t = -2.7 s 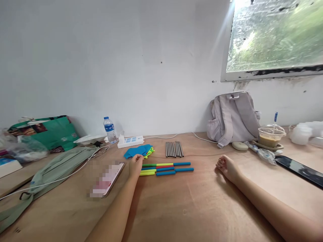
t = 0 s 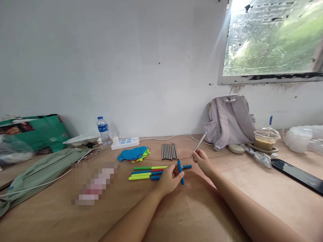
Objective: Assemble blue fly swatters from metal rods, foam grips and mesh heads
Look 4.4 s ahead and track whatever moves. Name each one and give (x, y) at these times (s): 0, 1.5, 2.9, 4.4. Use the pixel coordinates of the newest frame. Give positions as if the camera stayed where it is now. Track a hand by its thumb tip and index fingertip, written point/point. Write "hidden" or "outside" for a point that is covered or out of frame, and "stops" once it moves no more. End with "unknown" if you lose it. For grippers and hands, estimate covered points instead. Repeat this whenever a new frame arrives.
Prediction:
blue foam grip: (181, 172) (183, 173) (191, 177) (209, 163)
silver metal rod: (199, 144) (184, 149) (184, 150) (176, 166)
blue mesh swatter head: (133, 153) (133, 153) (133, 152) (143, 163)
left hand: (183, 173)/(183, 170) (185, 178)/(185, 179) (129, 157)/(135, 154) (163, 168)/(163, 171)
right hand: (192, 150)/(194, 153) (181, 162)/(176, 166) (186, 154)/(184, 159) (181, 168)/(178, 167)

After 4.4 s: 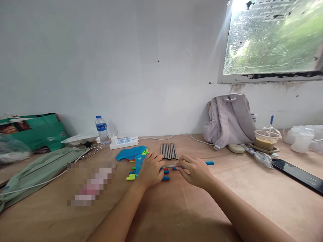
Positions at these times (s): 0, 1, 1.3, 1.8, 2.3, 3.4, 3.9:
blue foam grip: (208, 163) hidden hidden (237, 172) stops
blue foam grip: (175, 169) (175, 169) (175, 169) (175, 169) (183, 165) (160, 155) (165, 154)
silver metal rod: (174, 166) (193, 145) (215, 155) (219, 158) stops
blue mesh swatter head: (141, 163) (175, 132) (205, 146) stops
left hand: (161, 169)/(162, 171) (160, 167)/(167, 157) (161, 167)/(168, 159) (159, 166)/(165, 161) (156, 165)/(160, 163) (159, 159)/(161, 154) (163, 160)/(163, 152)
right hand: (180, 168)/(177, 168) (195, 150)/(192, 148) (218, 159)/(216, 159) (204, 156)/(198, 153) (186, 169)/(181, 167) (178, 163)/(176, 159) (187, 157)/(188, 157)

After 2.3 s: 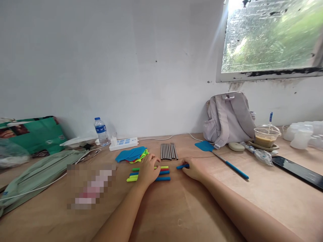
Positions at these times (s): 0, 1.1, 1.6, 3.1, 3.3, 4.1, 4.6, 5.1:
blue foam grip: (183, 166) (159, 156) (164, 155) (180, 176) (178, 177) (185, 175) stops
left hand: (156, 165)/(160, 163) (159, 159)/(161, 154) (163, 161)/(163, 152) (176, 178)/(178, 174) (145, 157)/(142, 155) (125, 162)/(125, 154) (125, 162)/(130, 155) (127, 162)/(132, 154)
right hand: (186, 168)/(182, 167) (178, 163)/(176, 159) (187, 157)/(188, 157) (178, 167)/(178, 169) (178, 168)/(177, 169) (180, 161)/(175, 159) (177, 161)/(175, 167) (176, 161)/(179, 167)

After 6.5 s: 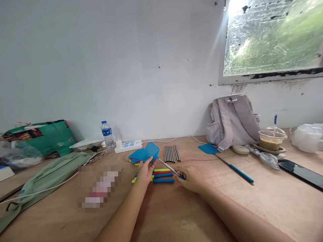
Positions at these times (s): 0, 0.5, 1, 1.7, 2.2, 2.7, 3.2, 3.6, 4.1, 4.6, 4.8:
blue foam grip: (183, 177) (183, 175) (182, 178) (184, 178) (184, 179) (184, 179) (184, 178) (185, 177) (188, 170) (251, 169) (251, 173)
silver metal rod: (169, 167) (171, 165) (169, 168) (170, 167) (171, 168) (172, 167) (173, 166) (173, 166) (175, 162) (222, 153) (223, 155)
blue mesh swatter head: (150, 152) (150, 150) (149, 151) (152, 150) (151, 149) (152, 147) (154, 146) (154, 147) (155, 150) (208, 145) (209, 147)
left hand: (152, 157)/(148, 157) (154, 157)/(150, 156) (154, 157)/(150, 155) (159, 156)/(154, 156) (159, 158)/(156, 157) (160, 156)/(159, 156) (164, 157)/(162, 158) (165, 158)/(164, 159) (163, 159)/(162, 162) (158, 163)/(158, 163) (158, 164)/(159, 163)
right hand: (176, 176)/(174, 174) (177, 174)/(177, 176) (176, 176)/(176, 179) (175, 175)/(177, 179) (175, 176)/(176, 178) (176, 176)/(179, 179) (176, 174)/(177, 179) (177, 173)/(179, 179) (181, 168)/(178, 163) (224, 156)/(223, 155) (226, 157)/(226, 156)

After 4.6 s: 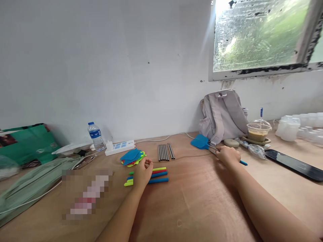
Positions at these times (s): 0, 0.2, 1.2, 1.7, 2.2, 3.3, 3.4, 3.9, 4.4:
blue foam grip: hidden hidden (164, 178) (163, 180) (166, 174) (172, 178) stops
silver metal rod: (172, 151) (172, 151) (172, 151) (178, 152) (184, 148) (189, 147) (185, 148) (175, 152) (177, 153)
left hand: (151, 163)/(152, 164) (151, 164)/(152, 164) (162, 179)/(166, 179) (165, 182)/(169, 181) (171, 174)/(174, 172) (176, 174)/(176, 170) (177, 175)/(178, 171) (176, 174)/(177, 169) (129, 162)/(134, 156)
right hand: (216, 151)/(216, 150) (218, 152)/(218, 150) (177, 160)/(177, 159) (187, 156)/(186, 157) (192, 153)/(190, 154) (178, 160)/(177, 165) (176, 161)/(175, 165) (171, 166)/(172, 172) (173, 165)/(170, 159)

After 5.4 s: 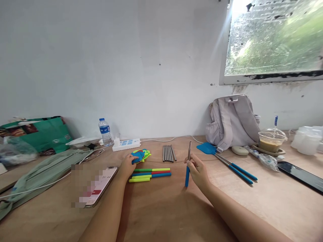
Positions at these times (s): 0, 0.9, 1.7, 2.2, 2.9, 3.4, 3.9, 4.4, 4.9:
blue foam grip: (187, 177) (193, 164) (211, 166) (212, 166) (216, 164) (214, 169) (213, 171) (201, 165) (252, 174)
silver metal rod: (189, 152) (180, 156) (183, 159) (183, 158) (185, 162) (187, 168) (186, 170) (185, 160) (222, 156)
blue mesh swatter head: (138, 156) (159, 160) (161, 161) (160, 161) (162, 164) (165, 167) (163, 168) (162, 156) (207, 147)
left hand: (133, 164)/(139, 158) (154, 153)/(153, 156) (157, 153)/(154, 154) (156, 153)/(154, 155) (168, 164)/(163, 158) (172, 168)/(169, 163) (170, 170)/(168, 164) (153, 156)/(155, 155) (152, 162)/(152, 163)
right hand: (188, 161)/(186, 164) (190, 163)/(185, 163) (191, 163)/(186, 163) (193, 163)/(188, 164) (186, 163)/(185, 162) (185, 169)/(185, 171) (183, 170)/(185, 173) (194, 165)/(188, 161) (224, 153)/(225, 151)

